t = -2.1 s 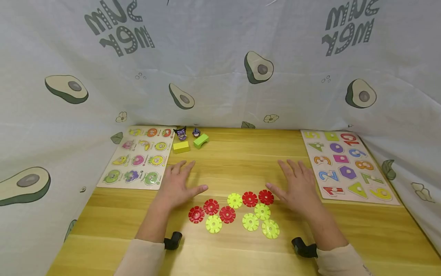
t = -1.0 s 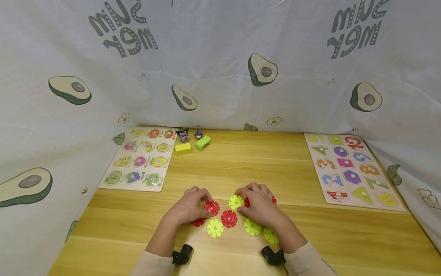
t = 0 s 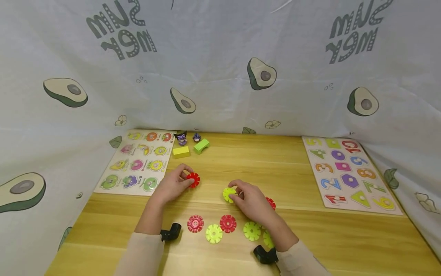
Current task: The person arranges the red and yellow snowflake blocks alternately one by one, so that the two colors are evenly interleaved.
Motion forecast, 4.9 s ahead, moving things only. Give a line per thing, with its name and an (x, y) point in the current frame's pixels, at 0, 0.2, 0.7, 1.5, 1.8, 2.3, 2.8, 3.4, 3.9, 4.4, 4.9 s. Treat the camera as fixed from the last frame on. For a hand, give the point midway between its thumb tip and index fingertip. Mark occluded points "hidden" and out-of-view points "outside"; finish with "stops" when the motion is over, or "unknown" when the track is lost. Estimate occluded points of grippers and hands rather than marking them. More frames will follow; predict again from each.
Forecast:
red snowflake block: (193, 180) (184, 174) (177, 173) (176, 172) (176, 171) (176, 171) stops
yellow snowflake block: (230, 195) (222, 191) (199, 184) (191, 172) (190, 173) (190, 173) (189, 172) (191, 169) stops
red snowflake block: (196, 224) (196, 224) (196, 224) (196, 224) (196, 224) (196, 224) (196, 224) (196, 224) (196, 224) (200, 221) (210, 181)
left hand: (200, 178) (192, 172) (183, 169) (182, 169) (182, 169) (182, 169) (184, 168) (190, 165) (200, 170) stops
right hand: (236, 194) (228, 189) (206, 182) (199, 171) (199, 171) (201, 172) (199, 172) (199, 183) (201, 228) (206, 220) (217, 179)

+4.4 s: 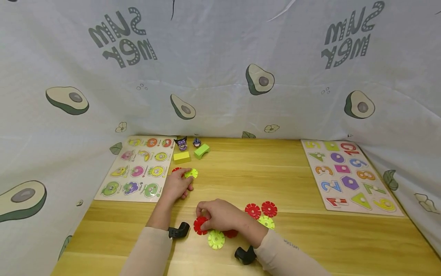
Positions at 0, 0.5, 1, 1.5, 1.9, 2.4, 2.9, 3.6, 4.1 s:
red snowflake block: (201, 225) (211, 185) (208, 173) stops
yellow snowflake block: (216, 239) (216, 239) (216, 239) (216, 239) (216, 239) (216, 239) (216, 239) (216, 239) (222, 196)
left hand: (200, 174) (200, 174) (200, 174) (200, 174) (204, 175) (214, 174) stops
right hand: (207, 225) (218, 183) (216, 171) (215, 172) (220, 176) (232, 204) (232, 231) (225, 244) (230, 197)

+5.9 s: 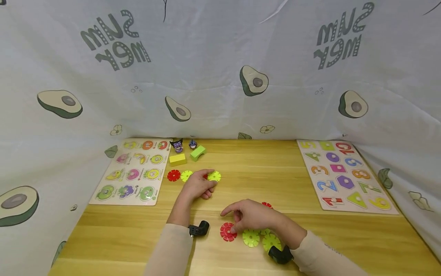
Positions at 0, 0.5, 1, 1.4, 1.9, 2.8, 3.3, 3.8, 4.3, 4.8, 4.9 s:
red snowflake block: (229, 232) (230, 229) (228, 186) (228, 175) stops
yellow snowflake block: (252, 238) (252, 238) (252, 238) (252, 238) (252, 238) (252, 238) (252, 238) (252, 236) (251, 224) (244, 183) (243, 181)
right hand: (234, 226) (236, 232) (235, 187) (236, 174) (235, 175) (244, 188) (257, 231) (259, 239) (259, 221) (253, 182) (252, 178)

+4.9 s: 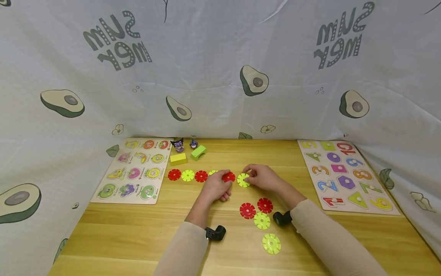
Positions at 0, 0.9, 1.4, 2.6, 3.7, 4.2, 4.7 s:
red snowflake block: (247, 211) (247, 211) (247, 211) (249, 208) (260, 181) stops
left hand: (240, 178) (242, 179) (249, 179) unknown
right hand: (252, 178) (253, 177) (260, 199) (257, 210) (268, 179) (268, 177) (269, 181)

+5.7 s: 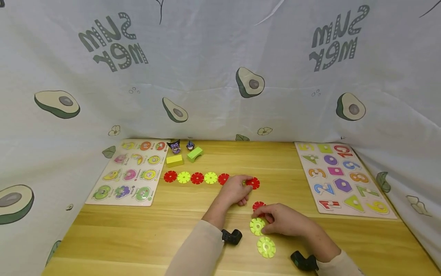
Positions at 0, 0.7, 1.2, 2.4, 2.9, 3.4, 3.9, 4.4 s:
yellow snowflake block: (258, 226) (260, 223) (266, 187) (265, 184) stops
red snowflake block: (260, 208) (260, 208) (260, 208) (260, 208) (261, 209) (266, 209) (281, 187) (277, 185)
left hand: (262, 184) (261, 184) (260, 184) (264, 184) (272, 185) stops
right hand: (265, 227) (270, 221) (277, 187) (274, 198) (270, 212) (277, 207) (290, 185) (290, 183)

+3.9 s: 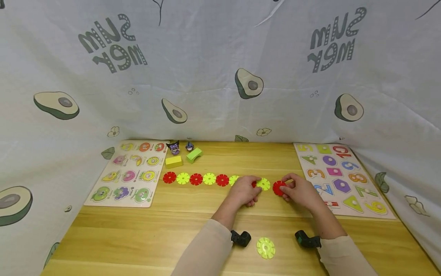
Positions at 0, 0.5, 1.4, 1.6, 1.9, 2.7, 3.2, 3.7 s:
yellow snowflake block: (266, 248) (266, 248) (266, 247) (266, 248) (267, 251) (289, 195) (291, 186) (291, 186)
left hand: (271, 186) (272, 186) (285, 190) (288, 189) stops
right hand: (290, 186) (289, 184) (276, 243) (274, 250) (276, 252) (299, 193) (303, 185) (303, 183)

